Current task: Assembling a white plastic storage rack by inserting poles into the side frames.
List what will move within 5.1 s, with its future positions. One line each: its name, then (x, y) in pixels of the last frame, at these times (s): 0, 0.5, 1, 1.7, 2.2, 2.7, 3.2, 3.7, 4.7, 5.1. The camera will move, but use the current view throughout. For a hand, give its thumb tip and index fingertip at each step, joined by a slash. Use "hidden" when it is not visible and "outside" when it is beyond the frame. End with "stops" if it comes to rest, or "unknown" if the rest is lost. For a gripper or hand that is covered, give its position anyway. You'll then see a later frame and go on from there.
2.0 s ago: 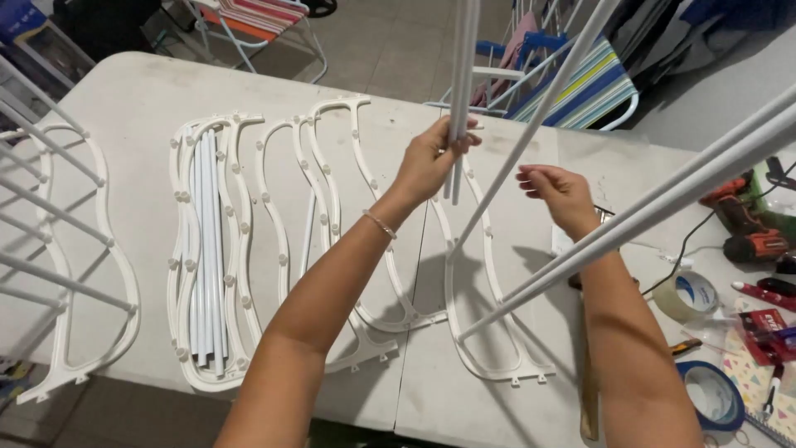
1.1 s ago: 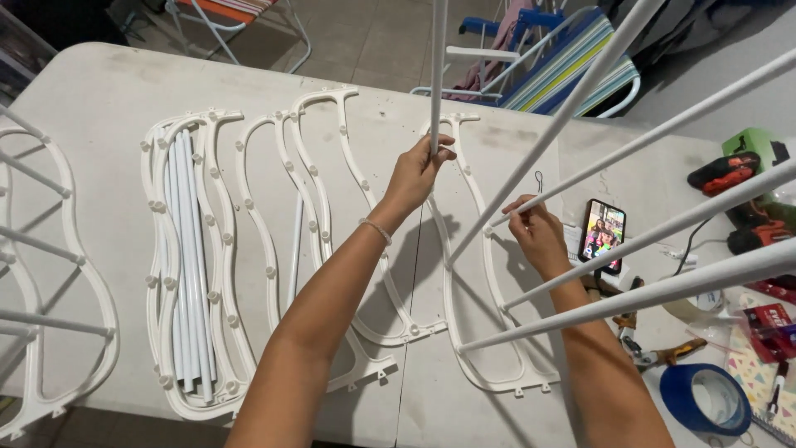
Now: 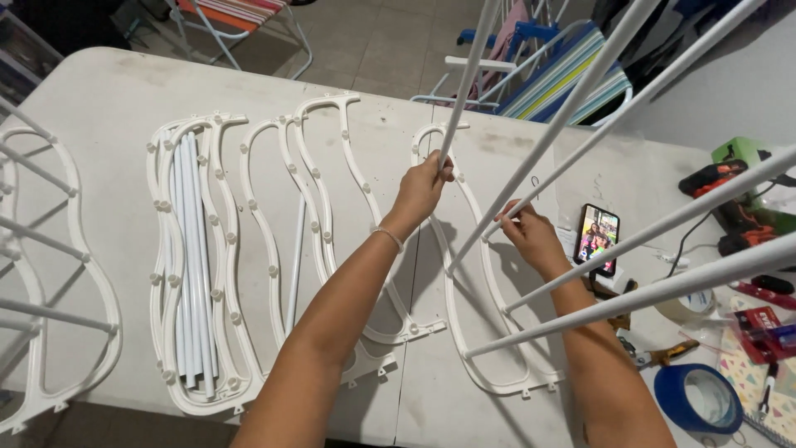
white wavy plastic side frame: (469, 261) (469, 261) (469, 261) (461, 263) (492, 250) (540, 249) (465, 255) (485, 283) (476, 282) (477, 281)
white pole: (628, 112) (580, 111) (578, 113) (578, 113) (578, 113) (578, 113) (578, 113) (578, 113) (495, 153) (541, 131)
white pole: (468, 81) (474, 77) (457, 76) (402, 99) (411, 108) (411, 108) (411, 108) (578, 168) (629, 178) (638, 169)
left hand: (448, 170)/(452, 169) (452, 170)/(451, 170) (438, 174)/(433, 173) (393, 210)/(399, 187) (377, 196)/(397, 172) (435, 216)/(431, 197) (408, 283)/(406, 292) (462, 321)/(460, 324) (463, 247)/(445, 223) (473, 217)/(472, 207)
right hand: (504, 218)/(507, 216) (493, 226)/(501, 221) (578, 261)/(564, 244) (549, 318)/(539, 308) (682, 275)/(657, 263) outside (674, 140)/(686, 115) (541, 266)/(510, 267) (518, 262)/(505, 269) (514, 262)/(501, 270)

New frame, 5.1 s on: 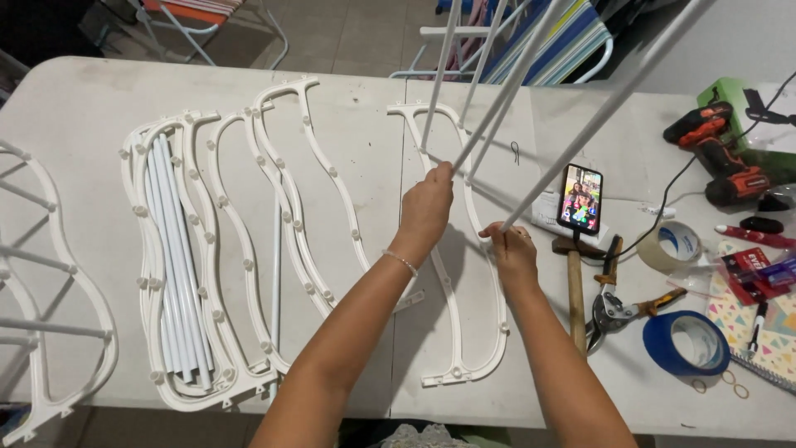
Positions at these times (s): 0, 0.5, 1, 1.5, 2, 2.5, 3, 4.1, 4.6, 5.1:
white pole: (504, 87) (453, 108) stops
white pole: (603, 115) (572, 138) stops
left hand: (448, 184)/(446, 174) (445, 191)/(423, 159) (351, 322)/(315, 273) (244, 352)/(224, 331) (231, 349)/(220, 334) (239, 344)/(230, 330) (239, 340)/(228, 326) unknown
right hand: (494, 225)/(484, 235) (540, 238)/(551, 221) (608, 232)/(601, 200) (607, 222)/(612, 201) (617, 233)/(615, 211) (615, 240)/(609, 220) (612, 230)/(605, 210) (604, 212)/(595, 191) (606, 218)/(598, 195) (611, 215)/(606, 190)

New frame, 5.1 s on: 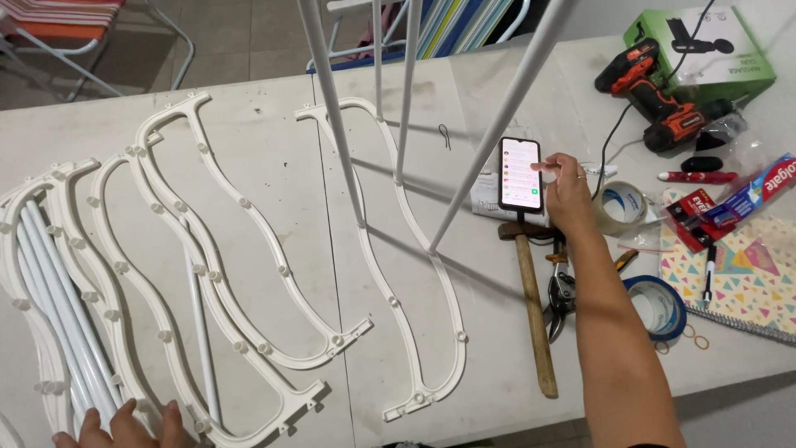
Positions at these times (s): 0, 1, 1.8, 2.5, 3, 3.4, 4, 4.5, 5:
bunch of white poles: hidden hidden hidden hidden hidden (75, 333) (96, 315) (92, 317) (83, 332)
left hand: (175, 408)/(128, 410) (192, 400)/(152, 401) (190, 409)/(143, 406) (190, 412)/(147, 409) (163, 441)/(120, 436) (134, 395)/(134, 391) (137, 372)/(135, 364) (123, 363)/(128, 357) (121, 376)/(91, 373)
right hand: (557, 188)/(548, 162) (550, 191)/(537, 163) (570, 210)/(561, 187) (551, 181)/(545, 150) (529, 248)/(544, 217) (377, 418)/(359, 395) (387, 434)/(373, 424) (394, 429)/(380, 416) (394, 429)/(380, 418)

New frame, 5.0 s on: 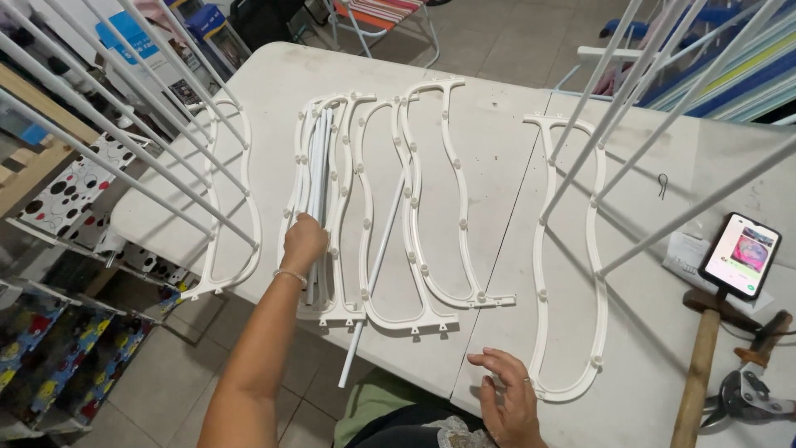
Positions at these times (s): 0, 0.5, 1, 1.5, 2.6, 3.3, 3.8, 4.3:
bunch of white poles: (316, 193) (375, 185) (562, 230) (472, 212) (473, 204) (453, 221) (405, 208) (459, 183)
white pole: hidden hidden (760, 332) (764, 363) (719, 257) (776, 304) outside outside
left hand: (318, 233)/(303, 222) (370, 300)/(369, 297) (449, 353)/(468, 343) (437, 344)/(451, 329) (438, 330)/(451, 317) (443, 331)/(457, 315) (412, 332)/(422, 313) (446, 325)/(458, 311)
right hand: (488, 380)/(485, 360) (474, 349)/(462, 331) (597, 371)/(577, 360) (703, 399)/(697, 386) (653, 350)/(632, 343) (679, 343)/(642, 356) (618, 334)/(611, 352) (630, 353)/(627, 376)

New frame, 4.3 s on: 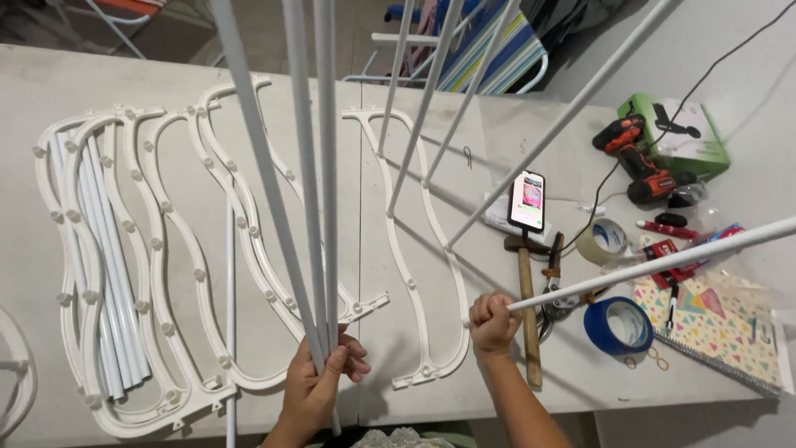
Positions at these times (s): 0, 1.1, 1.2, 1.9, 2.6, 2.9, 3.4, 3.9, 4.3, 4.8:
bunch of white poles: (308, 199) (398, 231) (396, 233) (409, 234) (401, 219) (325, 192) (243, 189) (181, 203) (196, 201) (215, 201)
white pole: (647, 268) (589, 186) (588, 173) (590, 191) (609, 171) (546, 214) stops
white pole: hidden hidden hidden hidden hidden hidden (359, 158) (523, 125) (497, 106) (505, 143)
left hand: (341, 348)/(348, 328) (436, 307)/(438, 303) (436, 303)/(437, 300) (444, 306)/(444, 302) (436, 303)/(439, 295) (398, 284)/(403, 270) (346, 272)/(347, 247) (325, 306)/(329, 284) (327, 303)/(333, 285) (332, 299)/(339, 283)
right hand: (492, 298)/(494, 317) (461, 263)/(461, 287) (460, 264)/(462, 285) (460, 260)/(464, 278) (474, 267)/(474, 254) (469, 306)/(455, 296) (394, 282)/(394, 268) (408, 237)/(413, 227) stops

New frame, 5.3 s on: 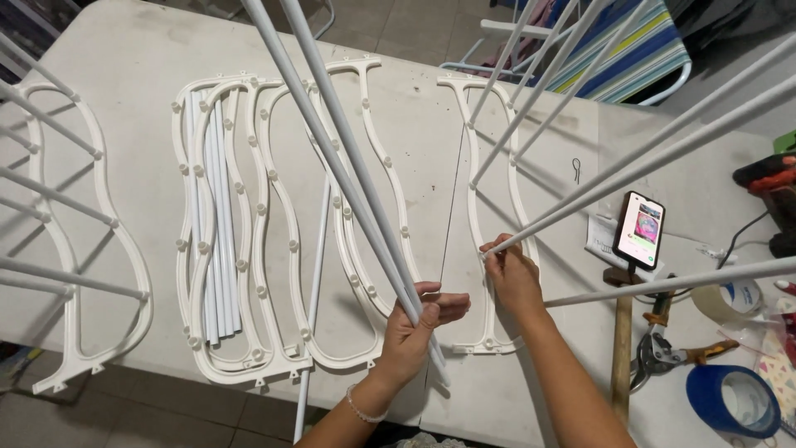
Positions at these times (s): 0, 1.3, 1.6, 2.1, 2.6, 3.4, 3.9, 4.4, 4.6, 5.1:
bunch of white poles: (348, 180) (328, 191) (329, 192) (461, 226) (364, 217) (388, 213) (649, 234) (738, 325) (746, 313) (563, 174)
white pole: (641, 168) (600, 161) (606, 169) (580, 196) stops
white pole: hidden hidden hidden (450, 208) (689, 259) (664, 231) (708, 290) (726, 257) (733, 234) (731, 189)
left hand: (434, 304)/(439, 289) (425, 313)/(431, 293) (426, 321)/(435, 302) (486, 359)/(499, 326) (457, 328)/(464, 278) (459, 331)/(466, 287) (553, 344)/(580, 319) (544, 340)/(578, 329) (549, 337)/(577, 323) (546, 326)/(569, 291)
right hand: (492, 254)/(494, 249) (486, 239)/(491, 246) (485, 259)/(500, 248) (453, 404)/(455, 372) (506, 344)/(507, 336) (485, 345)/(486, 337) (494, 353)/(492, 350) (486, 344)/(485, 346) (484, 349)/(485, 353) (509, 327)/(511, 327)

